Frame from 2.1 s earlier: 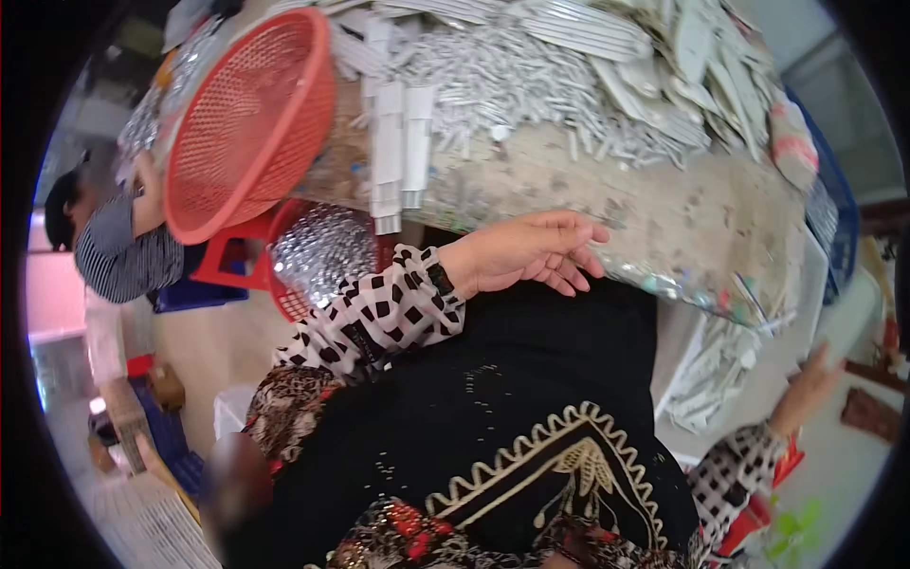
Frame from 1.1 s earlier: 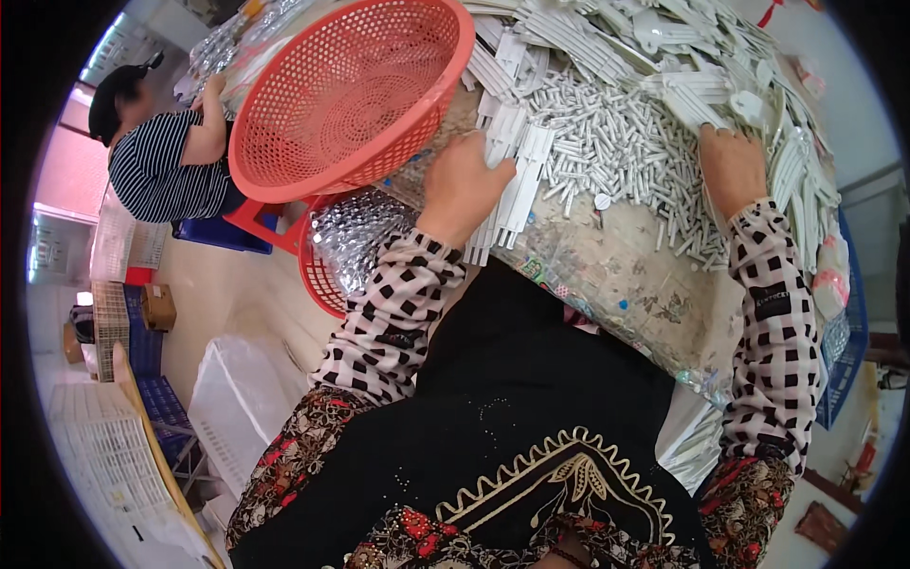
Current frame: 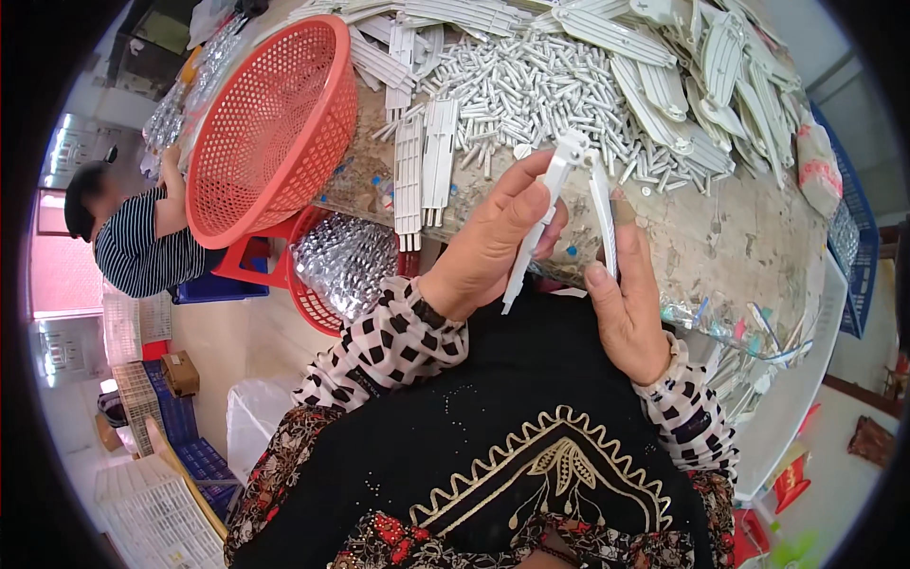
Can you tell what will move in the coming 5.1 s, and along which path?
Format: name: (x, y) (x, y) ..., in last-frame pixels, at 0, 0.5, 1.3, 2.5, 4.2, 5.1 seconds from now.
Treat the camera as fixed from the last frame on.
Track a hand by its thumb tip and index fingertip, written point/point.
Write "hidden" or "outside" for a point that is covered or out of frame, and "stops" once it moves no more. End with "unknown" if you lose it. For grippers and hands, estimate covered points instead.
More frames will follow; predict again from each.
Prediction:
white slotted plastic strip: (539, 220) (548, 241) (507, 209) (523, 225) (807, 321) (834, 310)
white curved plastic cover: (604, 220) (584, 230) (524, 224) (532, 233) (797, 316) (827, 310)
small white plastic pin: hidden hidden (606, 156) (541, 205) hidden hidden
left hand: (537, 188)/(569, 161) (551, 207)/(568, 172) (538, 197)/(534, 185) (531, 229)/(515, 221) (668, 274)/(674, 294) (419, 153)/(393, 131)
right hand: (584, 269)/(610, 194) (566, 284)/(591, 206) (600, 169)/(607, 140) (556, 200)/(553, 184) (812, 363)/(817, 369) (814, 363)/(832, 354)

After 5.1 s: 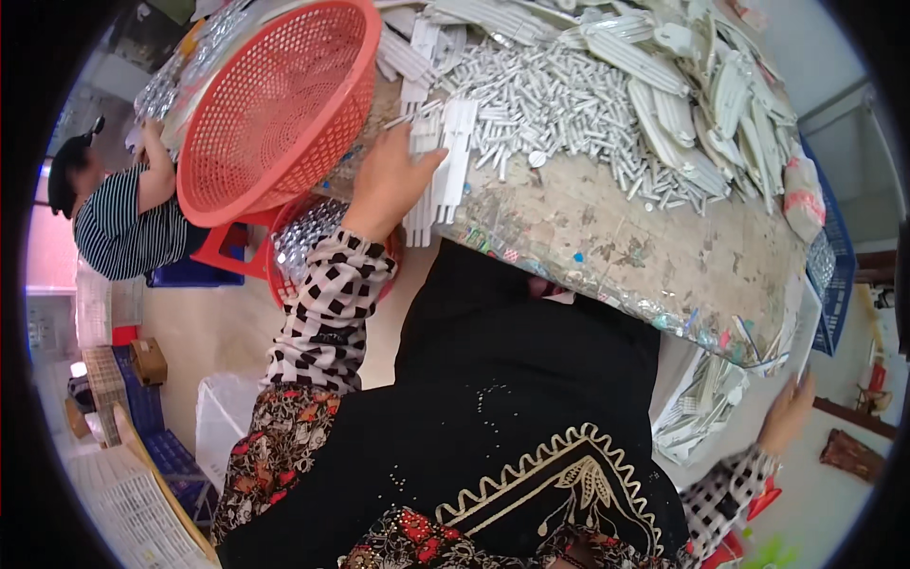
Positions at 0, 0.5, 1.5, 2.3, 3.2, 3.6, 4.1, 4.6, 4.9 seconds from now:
white slotted plastic strip: (422, 174) (413, 172) (571, 233) (596, 246) (588, 250) (510, 254) (485, 215) (500, 216) (495, 219)
white curved plastic cover: (636, 61) (624, 53) (678, 226) (610, 244) (578, 284) (510, 282) (495, 225) (506, 223) (502, 227)
small white plastic pin: hidden hidden hidden hidden hidden hidden hidden (529, 188) (516, 204)
left hand: (436, 151)/(410, 126) (432, 162)/(413, 139) (586, 182)/(601, 186) (586, 213)/(599, 181) (605, 273)/(606, 230) (524, 281)/(524, 262) (488, 230)/(474, 226) stops
right hand: (790, 375)/(807, 368) (635, 67)/(637, 49) (684, 219)/(656, 196) (597, 280)/(618, 210) (631, 249)/(635, 219) (556, 238)/(550, 230) (520, 147)/(503, 129) (524, 189)/(528, 179) (519, 202)/(518, 186)

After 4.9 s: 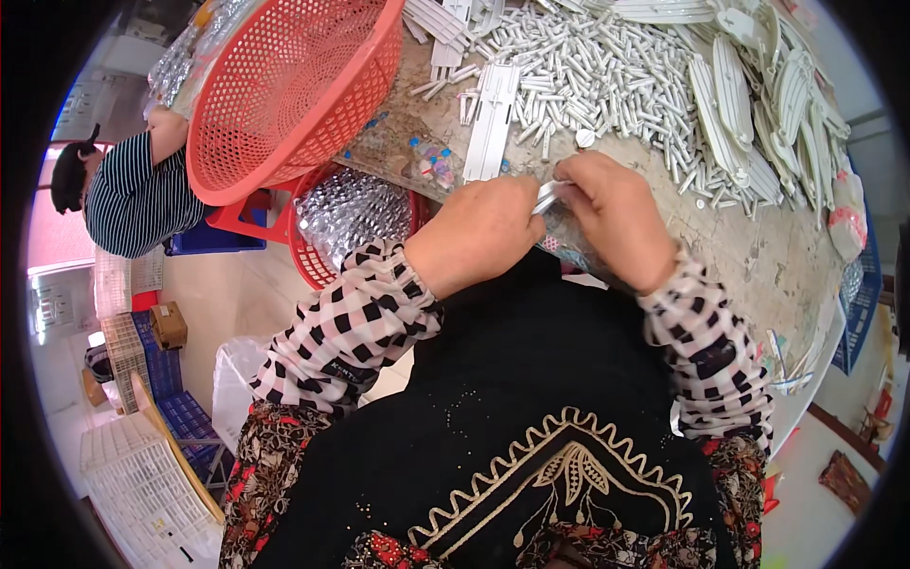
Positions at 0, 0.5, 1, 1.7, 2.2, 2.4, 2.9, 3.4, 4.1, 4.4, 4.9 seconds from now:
white slotted plastic strip: (537, 203) (541, 203) hidden hidden (804, 341) (868, 427) hidden hidden hidden hidden hidden
white slotted plastic strip: (491, 125) (491, 125) (491, 125) (491, 125) (491, 125) (491, 125) (492, 127) (509, 150) (572, 177) (604, 205) (610, 224)
white curved plastic cover: (543, 209) (547, 208) (705, 271) hidden (795, 337) (865, 422) hidden hidden hidden hidden hidden
white curved plastic cover: (715, 124) (715, 124) (715, 124) (715, 124) (715, 124) (715, 124) (715, 124) (715, 138) (652, 189) (651, 196) (647, 216)
small white plastic pin: (560, 186) (621, 181) (682, 178) hidden hidden hidden hidden hidden hidden hidden hidden
left hand: (532, 217)/(515, 210) (536, 218)/(520, 209) (718, 236)/(720, 236) (704, 306)/(697, 320) (704, 295)/(701, 313) (672, 289)/(676, 291) (512, 135)/(467, 115) (535, 154)/(526, 119) (558, 117)/(603, 135) (588, 138)/(628, 144) (610, 178)/(626, 142)
right hand: (564, 184)/(563, 166) (527, 112)/(534, 96) (686, 335)/(684, 306) (869, 448)/(867, 429) (795, 398)/(810, 389) (822, 452)/(835, 443) (784, 259)/(794, 233) (734, 185)/(735, 171) (653, 242)/(681, 177) (633, 264)/(662, 188) (630, 276)/(650, 204)

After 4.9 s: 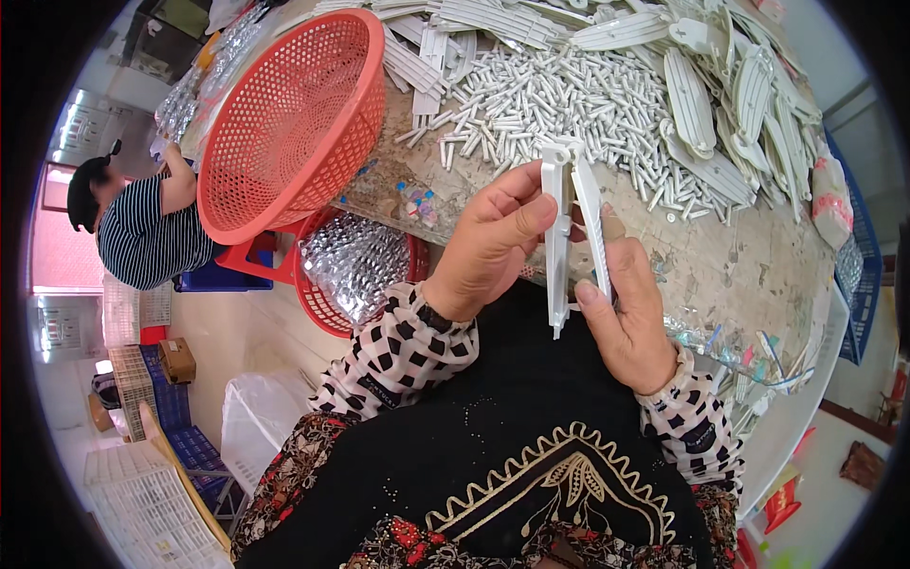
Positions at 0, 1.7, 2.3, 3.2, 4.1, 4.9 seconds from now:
white slotted plastic strip: (556, 239) (438, 223) (456, 215) (456, 217) (817, 356) (808, 361)
white curved plastic cover: (591, 228) (455, 230) (471, 221) (473, 222) (809, 353) (799, 355)
small white plastic pin: hidden (492, 144) (479, 194) hidden hidden hidden
left hand: (547, 197)/(569, 163) (452, 242)/(438, 243) (454, 233)/(443, 230) (458, 232)/(451, 223) (717, 319)/(711, 327) (677, 303)/(678, 316)
right hand: (585, 286)/(598, 216) (512, 168)/(500, 162) (487, 195)/(481, 189) (436, 141)/(450, 139) (808, 405)/(812, 400) (801, 403)/(809, 398)

